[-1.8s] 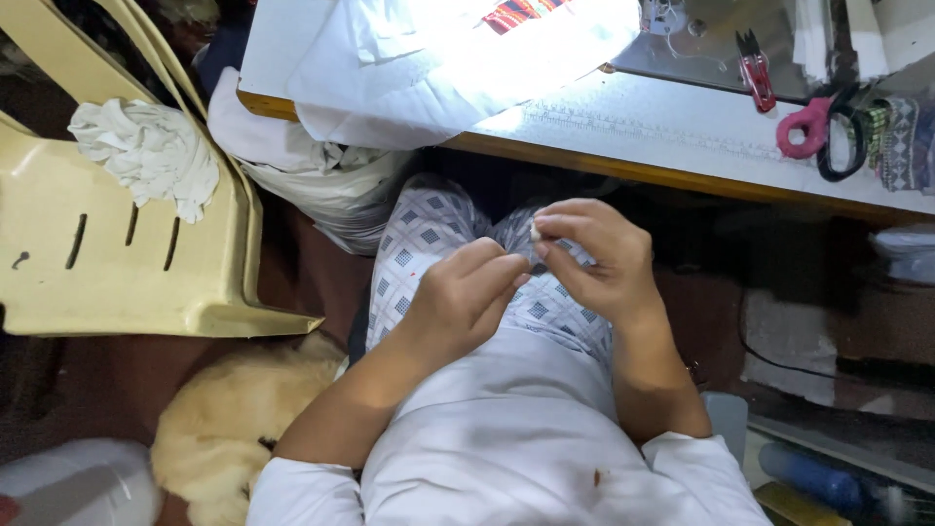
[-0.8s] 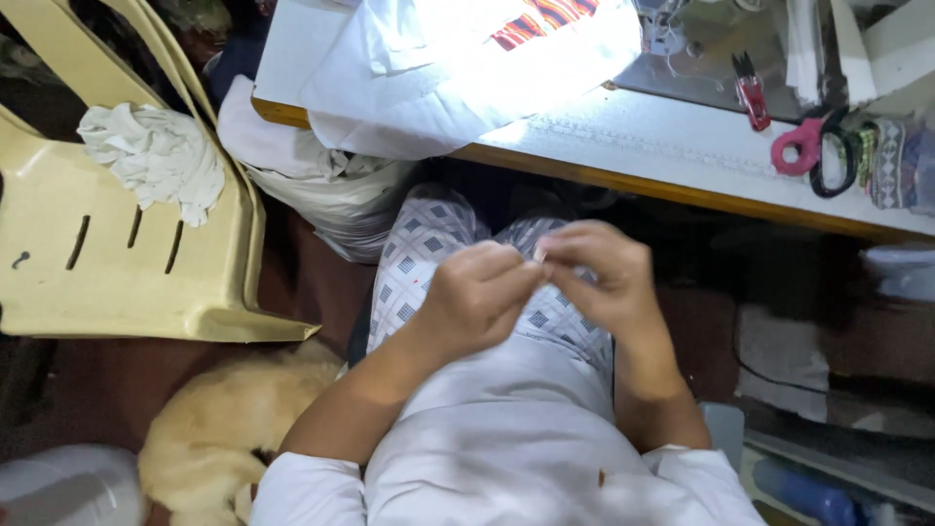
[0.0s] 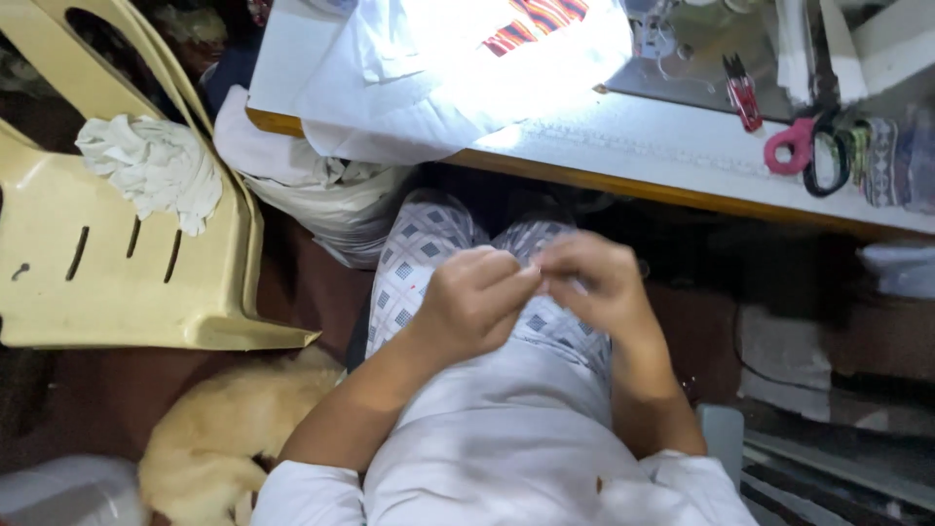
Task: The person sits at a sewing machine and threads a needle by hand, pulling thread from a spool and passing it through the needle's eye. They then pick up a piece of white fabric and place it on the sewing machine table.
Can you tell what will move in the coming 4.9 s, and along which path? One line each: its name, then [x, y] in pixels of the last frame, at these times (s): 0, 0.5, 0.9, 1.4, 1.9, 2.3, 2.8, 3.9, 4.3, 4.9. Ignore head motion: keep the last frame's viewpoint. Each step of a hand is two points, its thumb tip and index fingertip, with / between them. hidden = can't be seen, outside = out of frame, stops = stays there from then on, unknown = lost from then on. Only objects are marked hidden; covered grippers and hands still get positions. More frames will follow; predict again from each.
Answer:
small metal bobbin: [538, 272] [539, 300] [552, 298] [556, 254] [537, 308] [546, 308] [565, 283] [539, 304] [546, 303] [538, 256]
left hand: [524, 277]/[544, 283] [516, 264]/[535, 273] [521, 266]/[541, 273] [537, 280]/[556, 288] [530, 269]/[545, 275] [531, 268]/[547, 276] [544, 278]/[558, 280] [539, 270]/[548, 271] [544, 269]/[551, 271] [539, 266]/[546, 233]
right hand: [535, 283]/[537, 265] [539, 308]/[541, 292] [545, 310]/[549, 297] [555, 276]/[560, 258] [541, 309]/[547, 297] [547, 310]/[551, 295] [563, 299]/[563, 281] [540, 307]/[545, 296] [547, 305]/[549, 296] [540, 256]/[547, 237]

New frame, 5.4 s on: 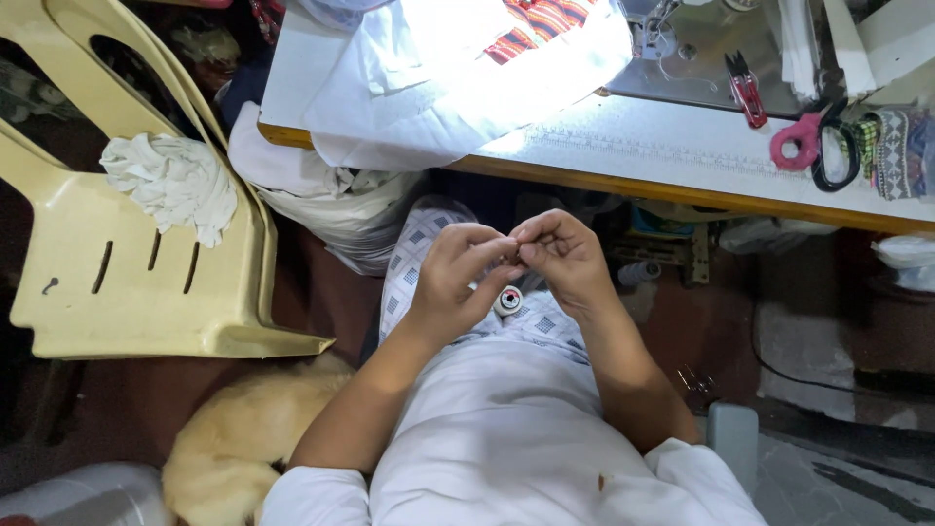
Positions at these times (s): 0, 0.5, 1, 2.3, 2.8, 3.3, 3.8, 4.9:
small metal bobbin: [516, 256] [520, 258] [496, 267] [254, 282] [280, 302] [271, 301] [300, 278] [411, 258]
white thread spool: [508, 301] [508, 301] [508, 301] [507, 293] [504, 288] [636, 120] [617, 111] [638, 82]
left hand: [516, 264]/[516, 240] [506, 268]/[507, 237] [497, 277]/[473, 222] [250, 297]/[229, 270] [269, 314]/[257, 287] [263, 326]/[239, 280] [290, 300]/[272, 256] [399, 269]/[388, 233]
right hand: [517, 246]/[521, 236] [525, 255]/[525, 244] [502, 267]/[490, 248] [518, 285]/[510, 275] [521, 295]/[510, 278] [654, 134]/[653, 87] [605, 92]/[610, 61] unknown

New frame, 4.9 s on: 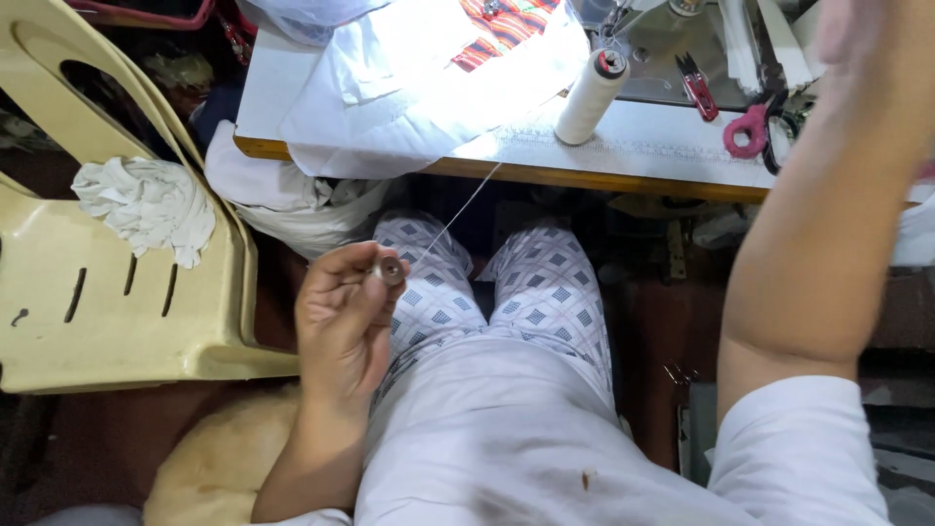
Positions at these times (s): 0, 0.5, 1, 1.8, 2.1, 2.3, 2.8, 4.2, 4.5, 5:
small metal bobbin: [390, 269] [458, 260] [471, 252] [569, 266] [520, 131] stops
red thread snips: [697, 88] [697, 88] [697, 88] [697, 88] [697, 88] [697, 88] [697, 88] [702, 81] [712, 82] [621, 245]
left hand: [379, 280]/[366, 247] [448, 266]/[432, 235] [469, 262]/[453, 231] [569, 266]/[555, 218] [511, 136]/[521, 102] [522, 130]/[518, 102] [394, 261]/[338, 216] [413, 265]/[376, 251] [431, 289]/[405, 261] [562, 299]/[554, 236]

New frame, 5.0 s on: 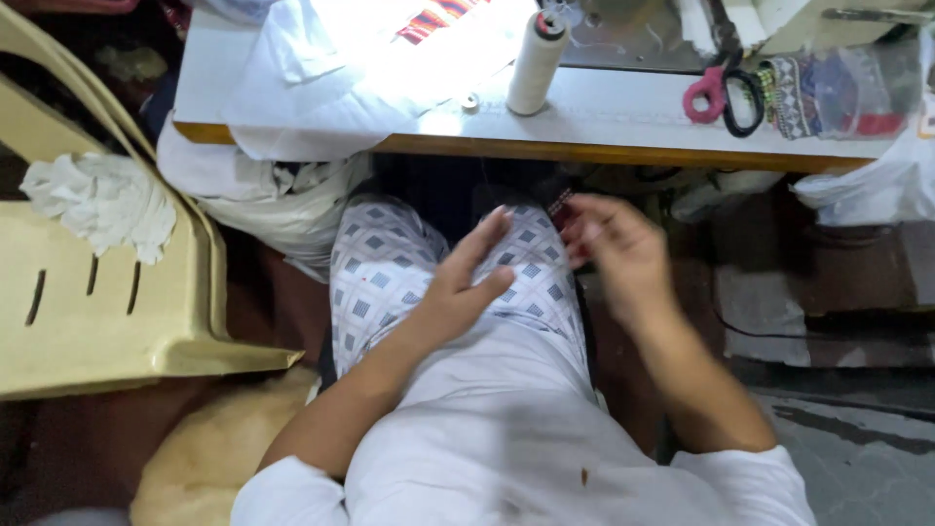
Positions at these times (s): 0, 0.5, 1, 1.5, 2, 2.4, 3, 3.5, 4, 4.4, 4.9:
red thread snips: [564, 216] [437, 251] [466, 290] [475, 305] [480, 309] [478, 310] [482, 311] [489, 317] [487, 310] [492, 314] [494, 314]
left hand: [509, 273]/[499, 211] [434, 241]/[451, 225] [472, 294]/[490, 282] [483, 304]/[498, 304] [488, 308]/[496, 312] [486, 309]/[498, 311] [488, 310]/[499, 313] [492, 315]/[503, 316] [484, 305]/[503, 303] [493, 310]/[505, 307] [495, 311]/[507, 310]
right hand: [590, 221]/[581, 198] [526, 305]/[496, 289] [512, 332]/[497, 320] [514, 347]/[500, 330] [516, 352]/[499, 332] [517, 353]/[501, 334] [519, 355]/[503, 336] [529, 351]/[508, 330] [528, 365]/[514, 338] [522, 369]/[516, 347] [524, 368]/[516, 346]

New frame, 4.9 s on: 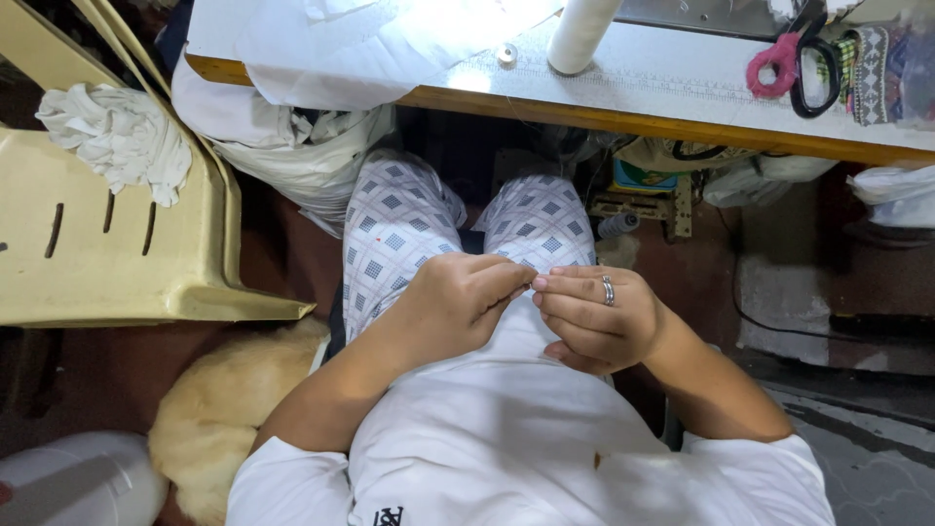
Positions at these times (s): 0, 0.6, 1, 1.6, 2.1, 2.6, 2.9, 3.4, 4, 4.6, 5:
small metal bobbin: [505, 56] [505, 56] [505, 56] [523, 72] [537, 85] [515, 158] [547, 229] [544, 215] [514, 196] [515, 211] [535, 226]
red thread snips: [522, 286] [591, 190] [624, 144] [702, 8] [715, 30] stops
left hand: [523, 283]/[535, 283] [518, 217]/[542, 236] [445, 136]/[469, 166] [526, 66]/[512, 56] [542, 94]/[539, 71] [523, 169]/[512, 145] [551, 234]/[549, 211] [540, 222]/[540, 203] [513, 202]/[512, 187] [519, 220]/[510, 198] [527, 235]/[517, 213]
right hand: [547, 345]/[540, 321] [517, 280]/[514, 250] [642, 163]/[645, 140] [700, 13]/outside [577, 79]/[579, 31] [544, 195]/[525, 196] [563, 192]/[551, 193] [564, 225]/[552, 232] [553, 287]/[548, 301] [528, 251]/[516, 200] [534, 227]/[523, 212]

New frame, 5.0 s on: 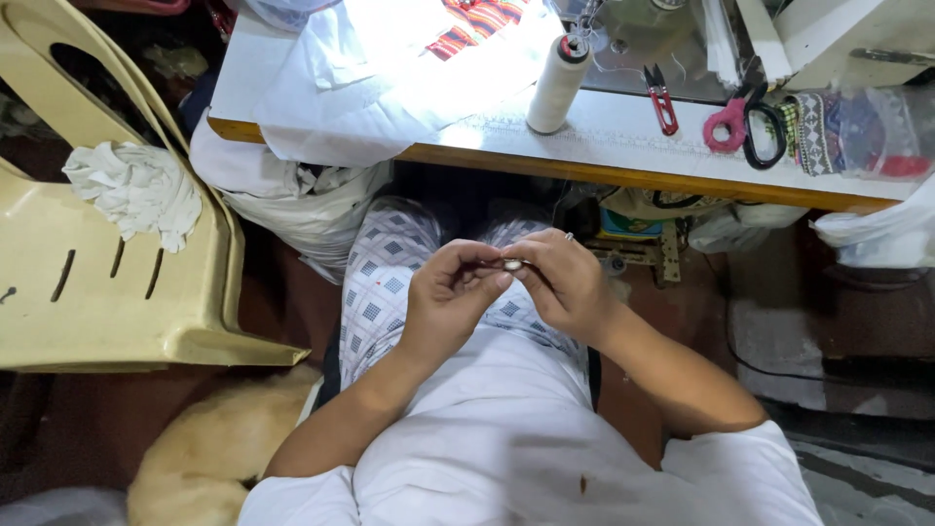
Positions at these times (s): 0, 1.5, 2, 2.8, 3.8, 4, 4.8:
small metal bobbin: [513, 264] [489, 259] [512, 289] [533, 286] [538, 282] [535, 273] [555, 274]
left hand: [506, 273]/[498, 254] [494, 269]/[497, 253] [512, 298]/[521, 293] [529, 294]/[533, 292] [542, 291]/[540, 295] [536, 282]/[540, 282] [555, 278]/[552, 282]
right hand: [511, 266]/[501, 252] [517, 287]/[505, 276] [557, 306]/[534, 304] [541, 309]/[526, 317] [557, 291]/[552, 300] [548, 307]/[551, 319] [550, 252]/[546, 255]

